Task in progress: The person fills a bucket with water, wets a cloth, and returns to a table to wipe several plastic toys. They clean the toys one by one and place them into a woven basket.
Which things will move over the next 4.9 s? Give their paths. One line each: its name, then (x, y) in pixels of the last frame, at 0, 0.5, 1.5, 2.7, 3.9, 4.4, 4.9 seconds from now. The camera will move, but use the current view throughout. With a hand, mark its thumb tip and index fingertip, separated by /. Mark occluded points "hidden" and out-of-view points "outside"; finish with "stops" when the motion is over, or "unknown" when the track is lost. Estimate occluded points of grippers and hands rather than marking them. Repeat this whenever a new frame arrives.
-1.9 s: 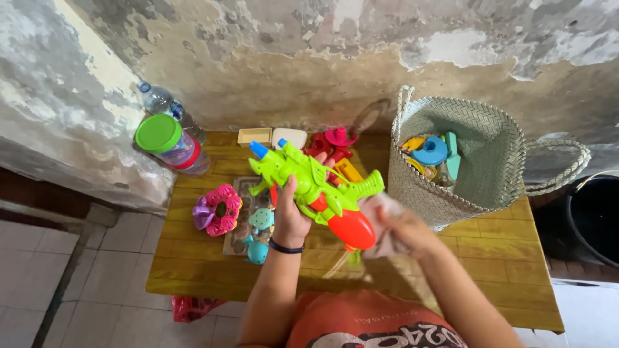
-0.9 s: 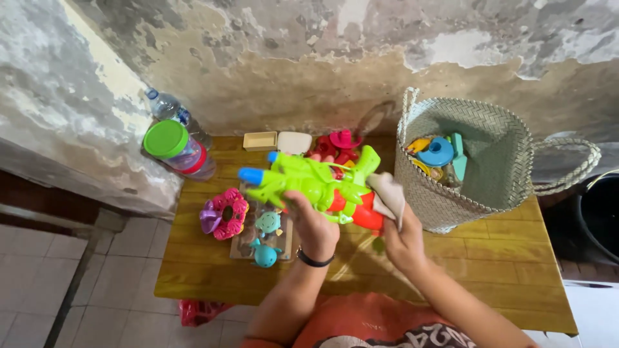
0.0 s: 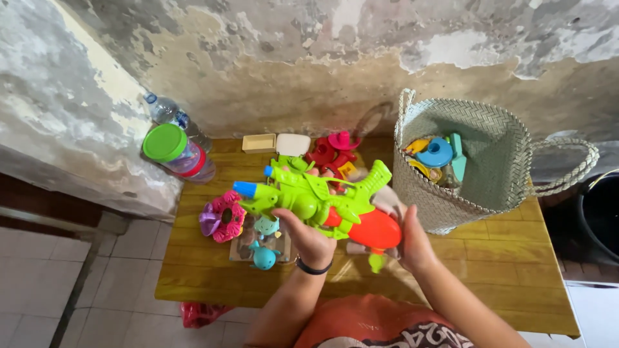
green and orange water gun: (321, 206) (329, 229) (322, 213) (443, 167) (438, 219) stops
green and orange water gun: (274, 193) (274, 193) (274, 193) (274, 193) (270, 168) (324, 178) (342, 187)
pale pink cloth: (387, 208) (397, 210) (372, 207) (457, 201) (359, 204) (330, 160) (419, 236)
left hand: (272, 213)/(290, 171) (296, 266)/(297, 204) (316, 222)/(299, 205) (394, 195)/(401, 189) (285, 190)/(264, 178) (311, 212)/(317, 189) (319, 216)/(328, 196)
right hand: (404, 213)/(371, 212) (417, 185)/(380, 191) (362, 244)/(371, 208) (446, 177)/(462, 192) (369, 183)/(355, 183) (334, 183)/(327, 160) (432, 223)/(436, 221)

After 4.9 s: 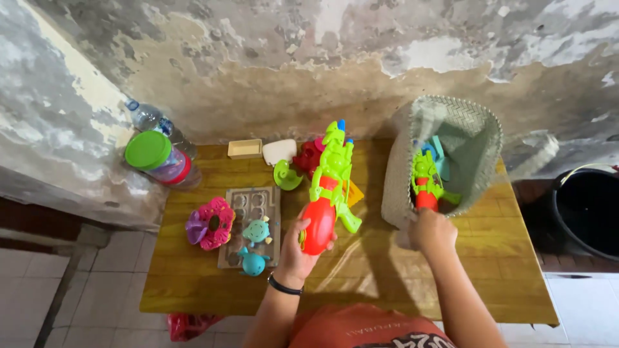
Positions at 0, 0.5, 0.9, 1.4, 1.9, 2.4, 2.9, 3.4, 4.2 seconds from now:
green and orange water gun: (329, 189) (342, 195) (365, 179) (341, 171) (340, 168) (349, 146) (335, 148) (349, 172) (324, 144)
pale pink cloth: (406, 234) (434, 257) (342, 212) (321, 254) (402, 181) (337, 183) (355, 170) (439, 132) (371, 194)
woven basket with handles: (443, 162) (448, 198) stops
left hand: (308, 219)/(315, 199) (317, 229)/(336, 216) (322, 231)/(341, 236) (335, 230)/(337, 218) (309, 211)/(334, 189) (313, 212)/(330, 200) (298, 203)/(322, 181) (306, 217)/(331, 195) (319, 209)/(310, 169)
right hand: (418, 221)/(421, 218) (435, 245)/(430, 244) (357, 240)/(334, 214) (345, 261)/(323, 246) (409, 197)/(403, 184) (343, 210)/(337, 180) (359, 200)/(348, 177) (428, 162)/(431, 131) (382, 200)/(364, 200)

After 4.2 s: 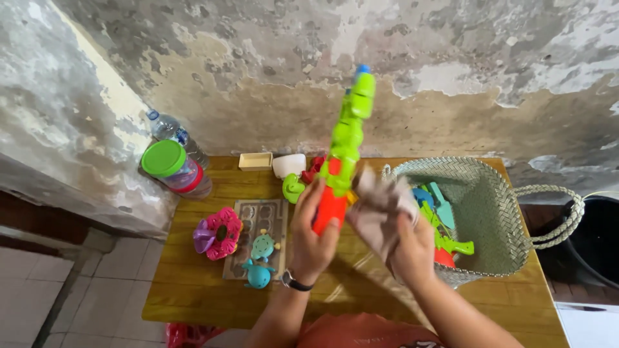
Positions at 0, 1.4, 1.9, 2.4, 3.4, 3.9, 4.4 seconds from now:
green and orange water gun: (341, 159) (366, 170) (361, 186) (376, 191) (378, 223) (365, 183) (367, 168)
pale pink cloth: (384, 211) (338, 233) (401, 169) (345, 228) (423, 183) (381, 205) (394, 195)
left hand: (332, 222)/(325, 183) (324, 227)/(328, 201) (370, 238)/(344, 202) (359, 246)/(359, 212) (358, 259)/(357, 227) (355, 230)/(337, 203) (326, 216)/(327, 195)
right hand: (395, 217)/(376, 217) (356, 257)/(336, 245) (402, 196)/(400, 187) (359, 244)/(336, 235) (436, 187)/(425, 177) (384, 208)/(376, 188) (392, 205)/(382, 189)

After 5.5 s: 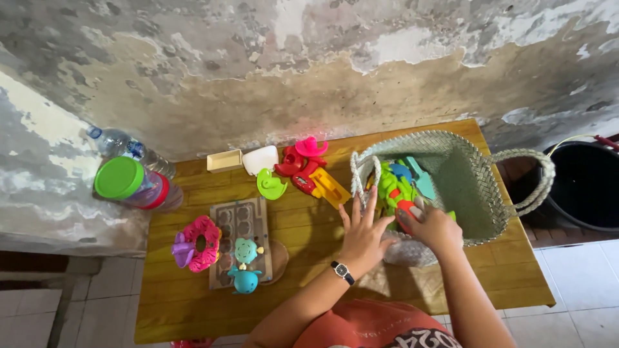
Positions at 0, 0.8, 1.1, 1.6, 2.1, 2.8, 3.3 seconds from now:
green and orange water gun: (399, 198) (408, 210) stops
pale pink cloth: (422, 208) (407, 200) (397, 213) (349, 177) (313, 270) (352, 225) (334, 220)
red and yellow toy drill: (307, 179) (306, 175) (305, 176) (315, 221) (289, 229) (284, 272) (290, 291)
left hand: (393, 239)/(391, 219) (321, 199)/(323, 189) (320, 194)/(323, 184) (285, 205)/(293, 193) (250, 233)/(273, 211) (233, 281)/(266, 251) (239, 279)/(271, 261)
right hand: (400, 220)/(419, 215) (414, 195)/(412, 197) (412, 190)/(394, 192) (355, 185)/(342, 181) (324, 287)/(312, 260) (355, 232)/(353, 223) (336, 249)/(329, 223)

